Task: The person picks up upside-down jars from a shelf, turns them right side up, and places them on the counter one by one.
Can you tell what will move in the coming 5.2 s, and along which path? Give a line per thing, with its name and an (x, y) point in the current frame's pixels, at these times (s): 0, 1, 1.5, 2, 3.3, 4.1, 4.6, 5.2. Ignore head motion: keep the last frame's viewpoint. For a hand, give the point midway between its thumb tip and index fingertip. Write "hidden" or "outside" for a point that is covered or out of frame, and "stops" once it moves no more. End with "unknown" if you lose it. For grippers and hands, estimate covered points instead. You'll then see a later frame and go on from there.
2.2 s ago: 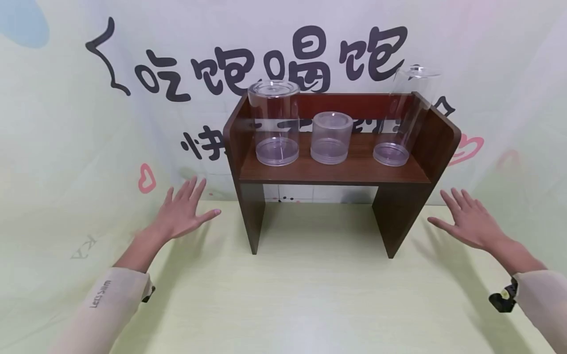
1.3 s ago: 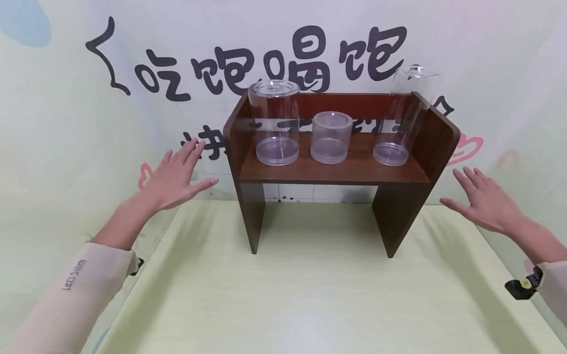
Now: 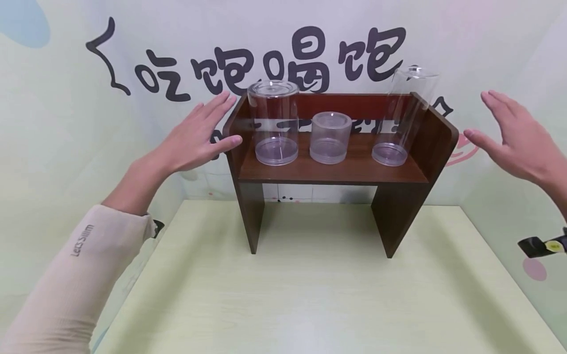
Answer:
tall narrow clear jar: (402, 116) (402, 116) (402, 116) (402, 116) (408, 123) (399, 155) (376, 171) (341, 192)
left hand: (230, 117) (242, 123) unknown
right hand: (468, 111) (416, 75) (399, 78) (396, 83) (416, 87) (417, 122) (409, 145) (376, 170)

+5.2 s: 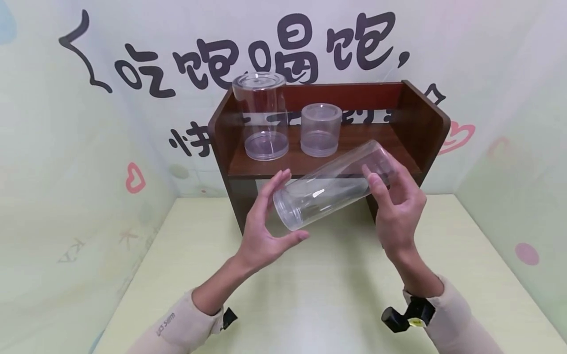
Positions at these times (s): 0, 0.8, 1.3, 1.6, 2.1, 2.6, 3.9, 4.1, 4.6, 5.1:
tall narrow clear jar: (333, 186) (319, 202) (296, 214) (282, 223) (261, 232) (232, 241) (201, 247) stops
left hand: (287, 200) (279, 215) (255, 219) (245, 223) (230, 230) (214, 234) (194, 233) (199, 232) (199, 225) (189, 183)
right hand: (367, 163) (354, 183) (360, 175) (383, 150) (413, 117) (421, 109) (404, 109) stops

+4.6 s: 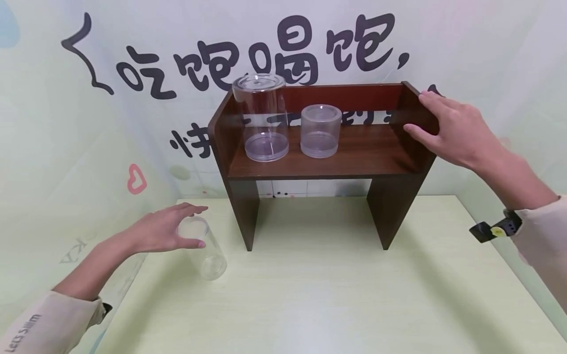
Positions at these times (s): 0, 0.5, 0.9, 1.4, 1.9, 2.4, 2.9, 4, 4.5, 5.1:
large wide clear jar: (263, 117) (263, 117) (263, 117) (263, 117) (263, 117) (263, 117) (263, 118) (256, 105) (255, 107) (263, 129)
left hand: (199, 225) (190, 183) (188, 146) (202, 101) (236, 82) (253, 78) (261, 87) (244, 73) (236, 76) (234, 101)

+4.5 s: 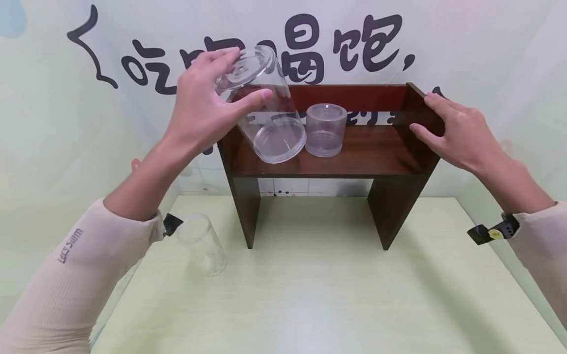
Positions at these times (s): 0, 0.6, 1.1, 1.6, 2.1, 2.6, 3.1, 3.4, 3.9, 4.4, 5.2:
large wide clear jar: (263, 104) (271, 126) (284, 157) (300, 185) (312, 201) (323, 208) (333, 216) (338, 216) (355, 220) (365, 235) (399, 259)
left hand: (245, 72) (243, 98) (251, 135) (265, 163) (269, 183) (274, 198) (289, 209) (295, 216) (282, 204) (267, 170) (241, 108)

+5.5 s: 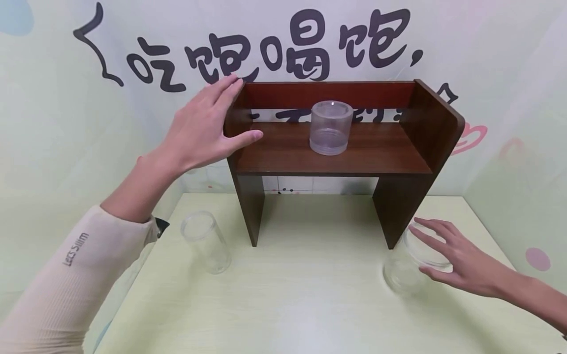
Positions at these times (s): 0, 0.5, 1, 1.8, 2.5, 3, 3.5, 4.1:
large wide clear jar: (417, 261) (428, 259) (428, 254) (434, 254) stops
right hand: (405, 248) (419, 246) (419, 246) (397, 236) (374, 169) (348, 135) (321, 120) (309, 119)

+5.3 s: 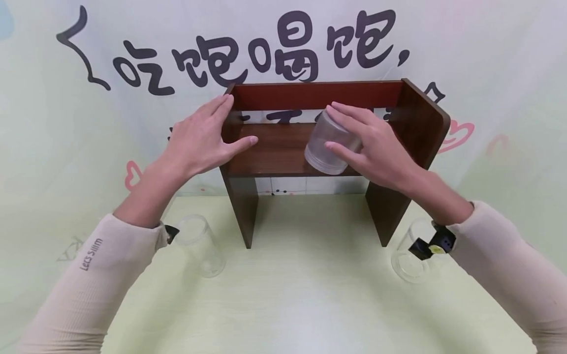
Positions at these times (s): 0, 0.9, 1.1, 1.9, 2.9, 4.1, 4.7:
short frosted clear jar: (333, 141) (339, 186) (338, 192) (325, 210) (297, 232) (291, 253) (290, 258)
left hand: (236, 116) (276, 166) (296, 194) (305, 213) (288, 222) (285, 245) (287, 251)
right hand: (320, 130) (340, 172) (340, 179) (332, 202) (344, 198) (405, 124) (405, 125)

